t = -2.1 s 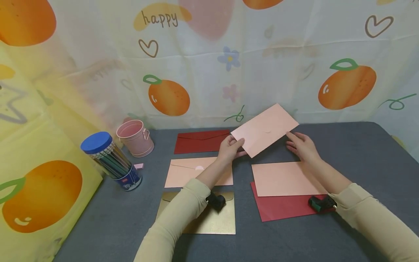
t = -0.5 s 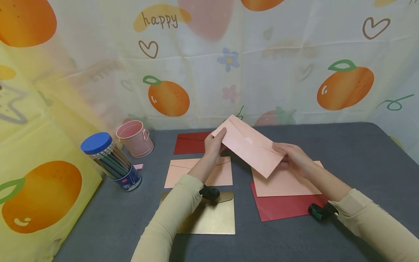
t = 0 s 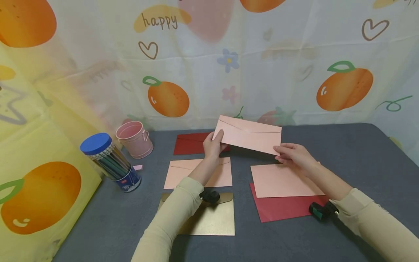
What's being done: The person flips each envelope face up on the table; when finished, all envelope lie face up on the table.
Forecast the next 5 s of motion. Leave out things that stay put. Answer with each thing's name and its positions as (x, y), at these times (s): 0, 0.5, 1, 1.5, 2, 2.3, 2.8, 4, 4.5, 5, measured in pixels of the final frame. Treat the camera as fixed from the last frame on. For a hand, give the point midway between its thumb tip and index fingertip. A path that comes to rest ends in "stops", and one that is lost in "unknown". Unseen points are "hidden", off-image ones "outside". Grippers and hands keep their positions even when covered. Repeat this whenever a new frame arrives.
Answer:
small pink envelope: (247, 135) (260, 134) (265, 138) stops
pink envelope with round seal: (287, 180) (287, 180) (287, 180) (287, 180) (287, 180) (287, 180) (287, 180) (291, 178) (292, 168) (283, 161)
left hand: (219, 130) (228, 139) (234, 144) (235, 145) (238, 147) (237, 146) (254, 169) (258, 184) (254, 170) (241, 154)
right hand: (272, 146) (284, 138) (288, 140) (289, 143) (290, 144) (291, 147) (292, 161) (300, 180) (306, 170) (304, 162)

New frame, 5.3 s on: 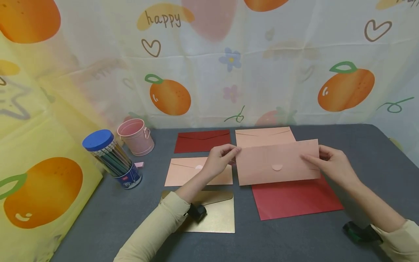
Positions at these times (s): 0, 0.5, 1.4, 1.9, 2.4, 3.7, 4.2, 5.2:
pink envelope with round seal: (278, 162) (281, 162) (273, 152) (254, 174) (256, 165) (276, 165) stops
left hand: (237, 151) (240, 162) (247, 165) (230, 146) (218, 144) (237, 171) (238, 172) (252, 188)
right hand: (299, 156) (305, 143) (267, 167) (261, 191) (274, 171) (303, 163) (300, 167) (306, 178)

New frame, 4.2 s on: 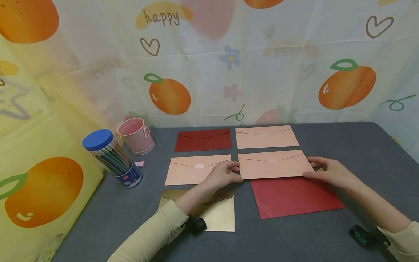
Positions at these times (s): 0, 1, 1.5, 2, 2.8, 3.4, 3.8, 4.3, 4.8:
large red envelope: (296, 196) (296, 196) (296, 199) (286, 205) (292, 206) (299, 200) (287, 189) (277, 183) (270, 174)
left hand: (238, 171) (252, 187) (261, 214) (259, 213) (258, 214) (257, 202) (249, 184) (240, 179) (238, 176)
right hand: (300, 166) (306, 176) (314, 196) (316, 203) (316, 209) (322, 205) (320, 197) (311, 176) (293, 172)

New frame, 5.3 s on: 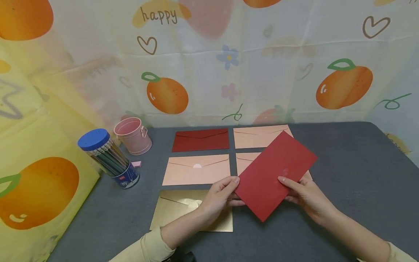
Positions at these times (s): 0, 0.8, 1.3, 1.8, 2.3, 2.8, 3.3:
large red envelope: (275, 175) (267, 209) (268, 215) (266, 202) (274, 202) (285, 210) (285, 208)
left hand: (240, 181) (234, 166) (234, 177) (226, 176) (230, 190) (236, 197) (235, 200)
right hand: (278, 173) (265, 200) (264, 205) (278, 205) (298, 199) (308, 200) (303, 192)

